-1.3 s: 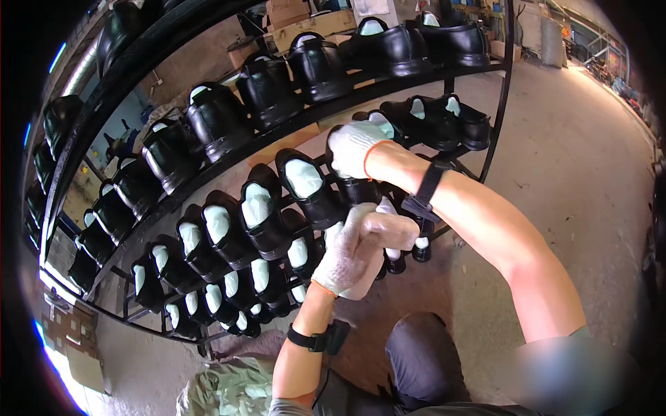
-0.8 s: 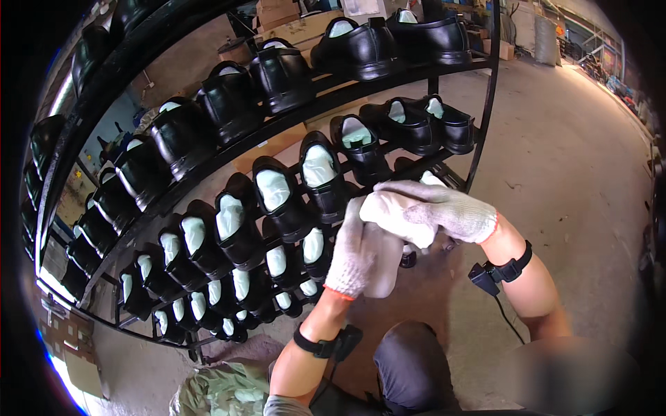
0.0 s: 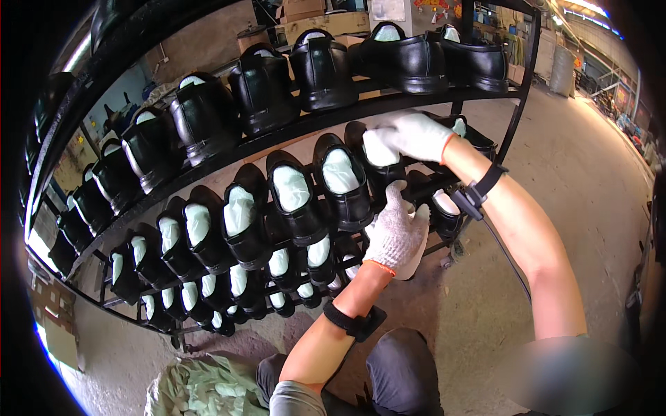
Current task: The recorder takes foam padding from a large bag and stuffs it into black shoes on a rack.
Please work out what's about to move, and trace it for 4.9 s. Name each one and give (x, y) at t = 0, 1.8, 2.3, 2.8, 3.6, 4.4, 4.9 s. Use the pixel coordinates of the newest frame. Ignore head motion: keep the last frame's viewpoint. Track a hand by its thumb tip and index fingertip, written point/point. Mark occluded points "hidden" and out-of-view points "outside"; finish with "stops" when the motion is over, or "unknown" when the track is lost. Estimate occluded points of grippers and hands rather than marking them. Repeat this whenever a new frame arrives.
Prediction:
white foam pad: (380, 149) (365, 148) stops
white foam pad: (412, 255) (419, 127) hidden hidden (428, 139) stops
white foam pad: hidden hidden hidden hidden (227, 377) (515, 143) (451, 119)
left hand: (423, 211)/(399, 185) (382, 307)/(383, 296) (235, 402)/(223, 396) outside/(221, 399) (231, 370)/(239, 367) (231, 339)/(226, 326) (257, 359)/(238, 344)
right hand: (380, 136)/(371, 133) (419, 125)/(423, 117) unknown

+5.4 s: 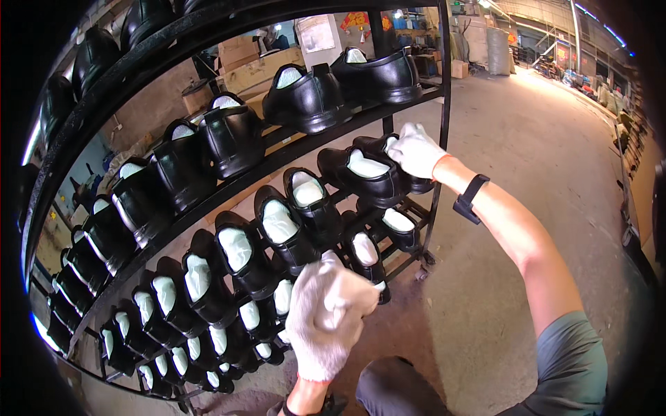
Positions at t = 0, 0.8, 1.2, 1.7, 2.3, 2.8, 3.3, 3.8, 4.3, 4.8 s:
white foam pad: (352, 291) (418, 149) (431, 161) (377, 24) (351, 64) (371, 54) hidden hidden hidden hidden
white foam pad: (335, 315) (410, 220) (394, 203) (384, 227) (340, 184) (335, 130) (350, 19) (263, 59) hidden hidden
left hand: (355, 305)/(331, 275) (418, 177)/(390, 144) (402, 168)/(385, 139) (402, 199)/(389, 183) (294, 148)/(310, 144) (275, 126)/(292, 124) (355, 89)/(315, 56) (297, 375)/(296, 363) outside outside
right hand: (395, 149)/(400, 151) (433, 193)/(401, 123) (448, 168)/(418, 101) (374, 38)/(376, 24) (343, 63)/(361, 63) (363, 39)/(388, 44) (348, 13)/(354, 6) (290, 72)/(301, 72) unknown

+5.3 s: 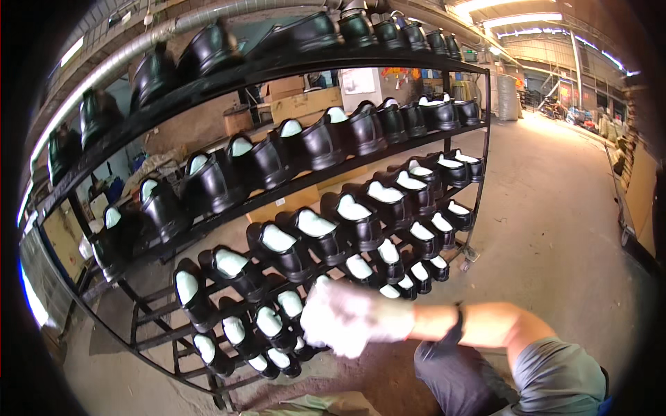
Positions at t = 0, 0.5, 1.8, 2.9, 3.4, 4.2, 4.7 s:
white foam pad: (321, 315) (406, 89) (381, 109) hidden hidden hidden hidden
white foam pad: hidden (284, 375) (378, 262) (397, 88) (369, 112) hidden hidden
white foam pad: hidden (311, 375) (347, 248) (399, 199) (378, 234) (481, 143) (388, 111)
left hand: (296, 382)/(278, 363) (320, 376)/(297, 367) (387, 268)/(362, 246) (432, 206)/(404, 179) (399, 250)/(387, 219) (523, 148)/(464, 138) (378, 98)/(337, 129)
right hand: (328, 330)/(313, 322) (411, 88)/(403, 84) (389, 105)/(390, 102) (399, 88)/(394, 65) (366, 111)/(357, 112) (360, 147)/(358, 144) (401, 66)/(368, 72)

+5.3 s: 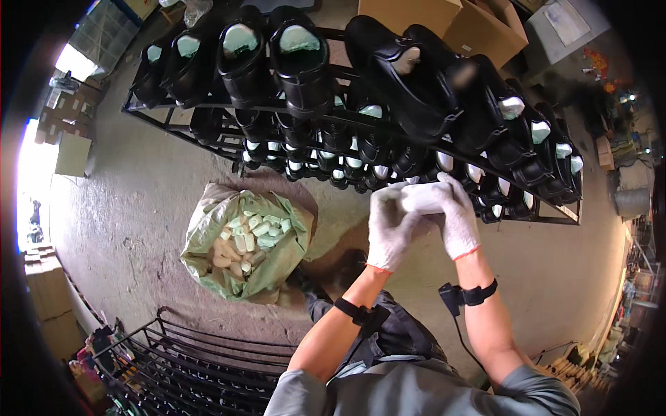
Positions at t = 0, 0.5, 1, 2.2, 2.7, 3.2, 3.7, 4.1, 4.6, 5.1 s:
white foam pad: (425, 198) (427, 145) hidden hidden hidden hidden hidden hidden hidden hidden
white foam pad: hidden hidden hidden hidden hidden (259, 232) (273, 226) (391, 133) (384, 120) (390, 127)
white foam pad: hidden hidden hidden hidden hidden hidden (270, 264) (317, 273) (300, 276) (295, 224)
left hand: (418, 210)/(403, 190) (394, 237)/(397, 216) (303, 291)/(302, 281) (281, 283)/(280, 277) (257, 264)/(251, 265) (268, 260)/(256, 255) (271, 281)/(275, 245) (312, 291)/(327, 252) (302, 295)/(305, 252) (300, 240)/(291, 207)
right hand: (438, 186)/(434, 177) (431, 137)/(436, 135) (318, 132)/(313, 124) (446, 135)/(444, 124) (308, 230)/(310, 216) (253, 230)/(255, 224) (277, 224)/(280, 214) (396, 128)/(412, 124) (377, 127)/(379, 117) (378, 136)/(381, 128)

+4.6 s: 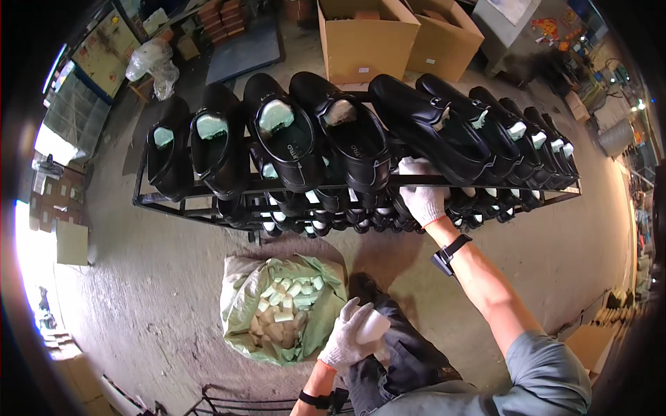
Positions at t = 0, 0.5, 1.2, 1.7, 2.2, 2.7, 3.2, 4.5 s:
white foam pad: (373, 327) (355, 282) (386, 232) hidden hidden hidden hidden hidden
white foam pad: hidden hidden (351, 245) (345, 248) (351, 217) (347, 185) (334, 167) hidden
left hand: (378, 343)/(371, 304) (367, 296)/(344, 268) (391, 260)/(351, 226) (366, 255)/(342, 231) (362, 243)/(329, 217) (351, 233)/(339, 205) (334, 285)/(323, 267) (295, 319)/(292, 318)
right hand: (403, 174)/(404, 165) (403, 181)/(403, 173) (386, 223)/(382, 206) (359, 178)/(363, 175) (350, 225)/(350, 197) (359, 173)/(357, 163) (332, 167)/(334, 158) (286, 296)/(282, 284)

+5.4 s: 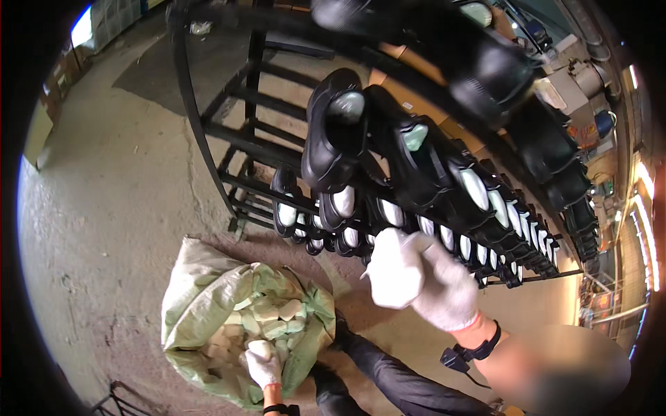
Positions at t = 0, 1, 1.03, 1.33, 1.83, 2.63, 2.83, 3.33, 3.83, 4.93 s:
white foam pad: (393, 268) (407, 149) (410, 147) (441, 154) hidden hidden hidden hidden hidden hidden
white foam pad: (260, 350) (303, 302) (308, 301) (369, 262) (328, 131) (334, 131) (336, 131) stops
white foam pad: hidden hidden hidden hidden hidden (278, 313) (287, 313) (298, 311) (555, 59) outside
bunch of white foam pads: hidden hidden hidden hidden hidden (280, 329) (284, 329) (249, 334) (282, 378) (452, 215)
left hand: (270, 357)/(255, 351) (326, 313)/(295, 297) (332, 310)/(300, 294) (379, 280)/(336, 240) (358, 245)/(303, 209) (276, 331)/(263, 318) (281, 326)/(274, 319) (276, 323)/(268, 318) (314, 384)/(289, 368) (468, 374)/(401, 242)
right hand: (429, 257)/(406, 243) (399, 151)/(399, 143) (401, 148)/(400, 141) (377, 261)/(373, 204) (326, 115)/(331, 112) (284, 318)/(272, 307) (294, 317)/(283, 305) (305, 306)/(303, 284) (575, 65)/(534, 15) outside

